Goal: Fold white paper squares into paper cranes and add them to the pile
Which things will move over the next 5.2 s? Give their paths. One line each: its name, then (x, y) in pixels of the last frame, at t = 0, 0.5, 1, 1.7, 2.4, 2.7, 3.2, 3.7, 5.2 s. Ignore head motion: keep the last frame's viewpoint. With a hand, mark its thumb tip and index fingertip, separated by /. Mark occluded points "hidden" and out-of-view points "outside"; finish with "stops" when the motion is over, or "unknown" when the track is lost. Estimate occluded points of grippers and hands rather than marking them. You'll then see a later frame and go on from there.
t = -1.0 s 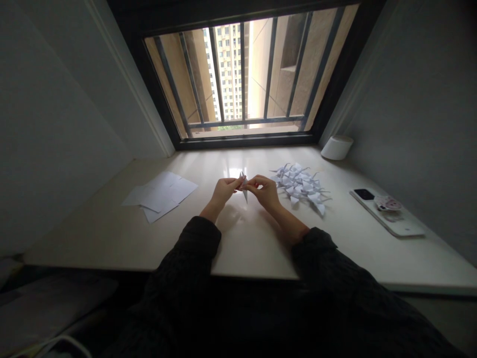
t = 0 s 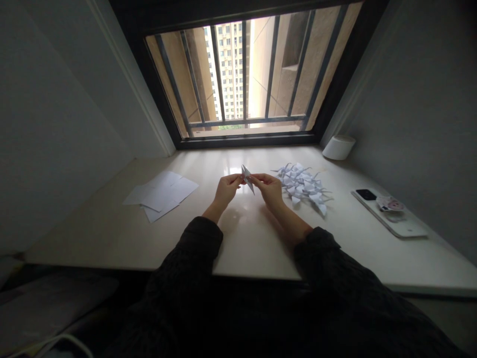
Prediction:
right hand: (250, 177)/(249, 176) (248, 179)/(250, 177) (245, 182)/(244, 183) (244, 183)/(244, 184) (244, 188)/(237, 176) (247, 184)/(240, 179) (244, 187)/(242, 187) (243, 186)/(243, 185) (249, 178)/(251, 175)

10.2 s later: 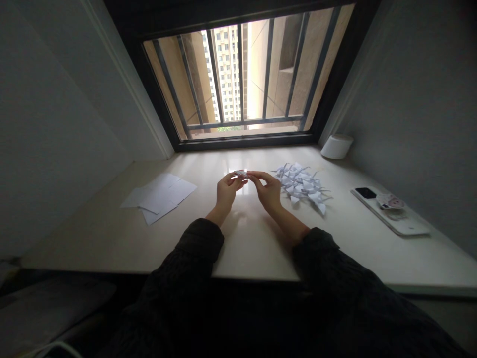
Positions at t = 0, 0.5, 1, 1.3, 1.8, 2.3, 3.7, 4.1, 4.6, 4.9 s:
left hand: (245, 175)/(243, 173) (246, 176)/(244, 173) (246, 178)/(245, 174) (245, 177)/(243, 172) (247, 176)/(242, 165) (246, 178)/(244, 171) (241, 181)/(242, 178) stops
right hand: (250, 176)/(247, 174) (252, 175)/(249, 173) (253, 174)/(250, 173) (247, 178)/(249, 167) (248, 178)/(248, 172) (249, 179)/(248, 174) (245, 182)/(246, 178) stops

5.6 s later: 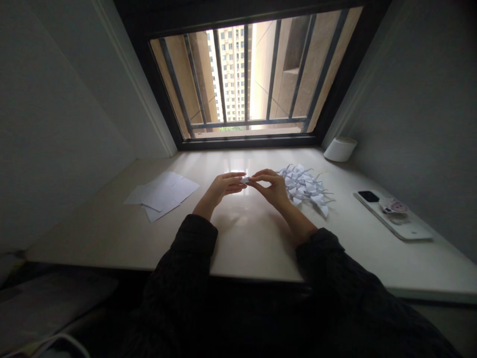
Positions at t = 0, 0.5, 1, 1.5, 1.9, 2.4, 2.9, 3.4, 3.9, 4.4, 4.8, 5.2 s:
left hand: (244, 179)/(247, 175) (246, 179)/(247, 176) (249, 178)/(246, 169) (251, 179)/(247, 174) (250, 179)/(249, 175) (249, 177)/(246, 174) (246, 176)/(243, 168) (247, 176)/(245, 172) (247, 181)/(246, 177) (250, 181)/(250, 183) (251, 181)/(252, 183) (254, 185)/(254, 188)
right hand: (249, 183)/(249, 180) (248, 182)/(249, 180) (253, 176)/(253, 176) (251, 177)/(249, 177) (252, 179)/(252, 174) (252, 179)/(253, 175) (252, 177)/(253, 173) (251, 179)/(252, 173) (254, 173)/(249, 174) (254, 174)/(252, 174) stops

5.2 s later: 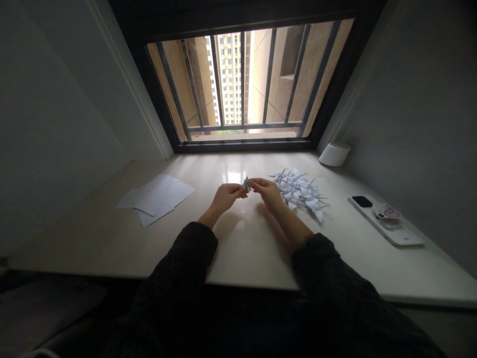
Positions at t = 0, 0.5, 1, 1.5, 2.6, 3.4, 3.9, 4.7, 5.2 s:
partly folded white paper crane: (246, 186) (245, 183) (245, 182) (243, 181) (241, 179) (238, 179) stops
left hand: (248, 190)/(249, 193) (248, 187)/(248, 189) (247, 188)/(247, 189) (246, 185)/(246, 186) (246, 183)/(246, 185) (241, 183)/(241, 186) (241, 186)/(241, 190) stops

